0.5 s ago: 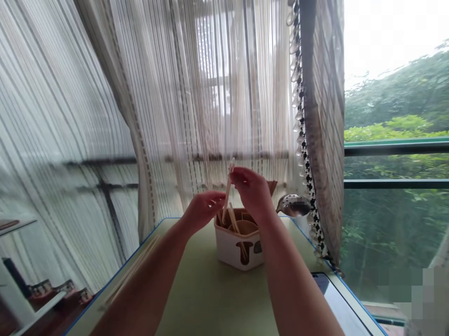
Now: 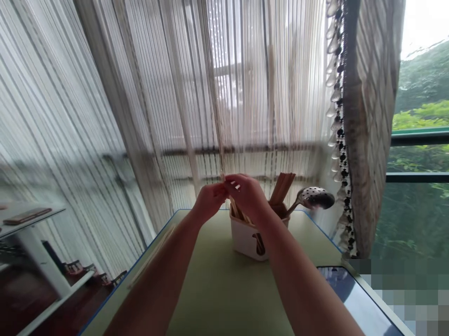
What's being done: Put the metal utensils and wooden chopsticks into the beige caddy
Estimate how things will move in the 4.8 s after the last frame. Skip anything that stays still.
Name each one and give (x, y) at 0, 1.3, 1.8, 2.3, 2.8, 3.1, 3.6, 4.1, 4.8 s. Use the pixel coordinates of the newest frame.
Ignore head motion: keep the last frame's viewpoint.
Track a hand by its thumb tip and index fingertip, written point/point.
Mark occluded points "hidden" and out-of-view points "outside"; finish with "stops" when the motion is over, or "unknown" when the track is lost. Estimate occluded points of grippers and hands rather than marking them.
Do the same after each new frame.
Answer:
light wooden chopstick: (153, 254) (153, 254) (153, 254) (153, 252) (153, 250) (155, 252) (159, 246) (182, 219) (210, 208)
left hand: (232, 189)/(234, 191) (238, 199)/(233, 204) (194, 215)/(191, 206) (168, 236)/(168, 235) (166, 235)/(168, 235) (168, 236)/(171, 236) (172, 229)/(173, 229) (191, 216)/(194, 215) (210, 228)/(212, 226)
right hand: (228, 182)/(223, 180) (262, 167)/(258, 163) (237, 173)/(232, 166) (189, 228)/(185, 228) (193, 238)/(191, 242) (197, 233)/(196, 238) (199, 229)/(198, 232) (204, 198)/(207, 192) (226, 176)/(226, 170)

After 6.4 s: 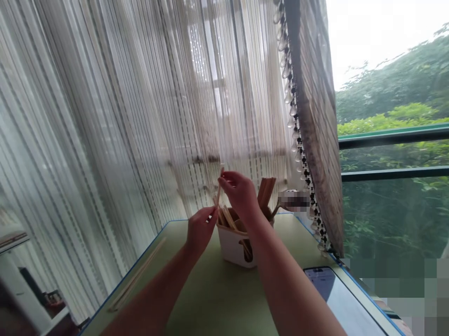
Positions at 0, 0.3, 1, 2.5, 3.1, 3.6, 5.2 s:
light wooden chopstick: (218, 194) (218, 189) (213, 205) (218, 210) stops
left hand: (216, 212)/(218, 209) (216, 210)/(217, 206) (213, 211)/(213, 205) (216, 211)/(213, 212) (213, 208)/(212, 211) (207, 208)/(210, 214) unknown
right hand: (219, 179)/(219, 177) (222, 175)/(219, 174) (211, 190)/(208, 191) (224, 184)/(223, 191) (225, 180)/(226, 183) (229, 177)/(230, 178) (183, 245)/(183, 240)

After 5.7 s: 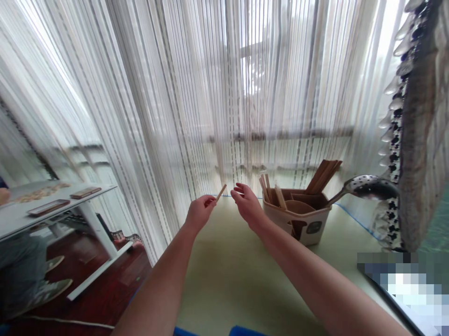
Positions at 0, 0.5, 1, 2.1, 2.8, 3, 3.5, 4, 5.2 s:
light wooden chopstick: (215, 201) (230, 209) (242, 198) (342, 162) (292, 180) (282, 181) (288, 185) (288, 186) hidden
left hand: (216, 202)/(217, 201) (230, 203)/(231, 202) (235, 211)/(236, 211) (289, 175)/(283, 174) (277, 171)/(272, 169) (271, 171)/(266, 170) (277, 175)/(272, 173) (275, 183)/(274, 182) (271, 182)/(265, 185)
right hand: (232, 190)/(234, 184) (238, 186)/(233, 183) (243, 178)/(240, 174) (326, 140)/(319, 137) (278, 164)/(274, 161) (282, 162)/(277, 160) (278, 167)/(274, 162) (282, 167)/(275, 164) (279, 169)/(272, 176)

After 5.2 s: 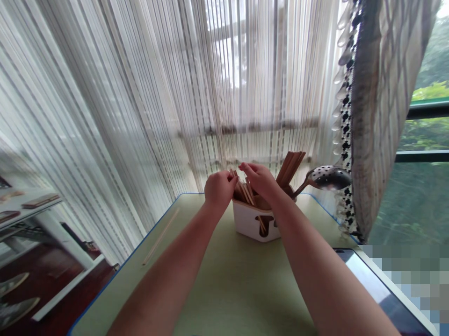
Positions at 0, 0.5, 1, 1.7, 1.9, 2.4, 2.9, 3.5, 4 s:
left hand: (237, 178)/(233, 181) (235, 178)/(223, 184) (239, 179)/(237, 185) (237, 178)/(237, 180) (235, 178)/(233, 185) (234, 181)/(232, 186) (215, 192)/(218, 189) (173, 217)/(166, 221) (177, 219)/(177, 218)
right hand: (243, 164)/(239, 171) (242, 160)/(235, 171) (245, 159)/(237, 169) (241, 160)/(237, 172) (241, 162)/(237, 173) (241, 165)/(238, 172) (237, 151)/(231, 147) (184, 203)/(178, 208) (189, 221)/(187, 226)

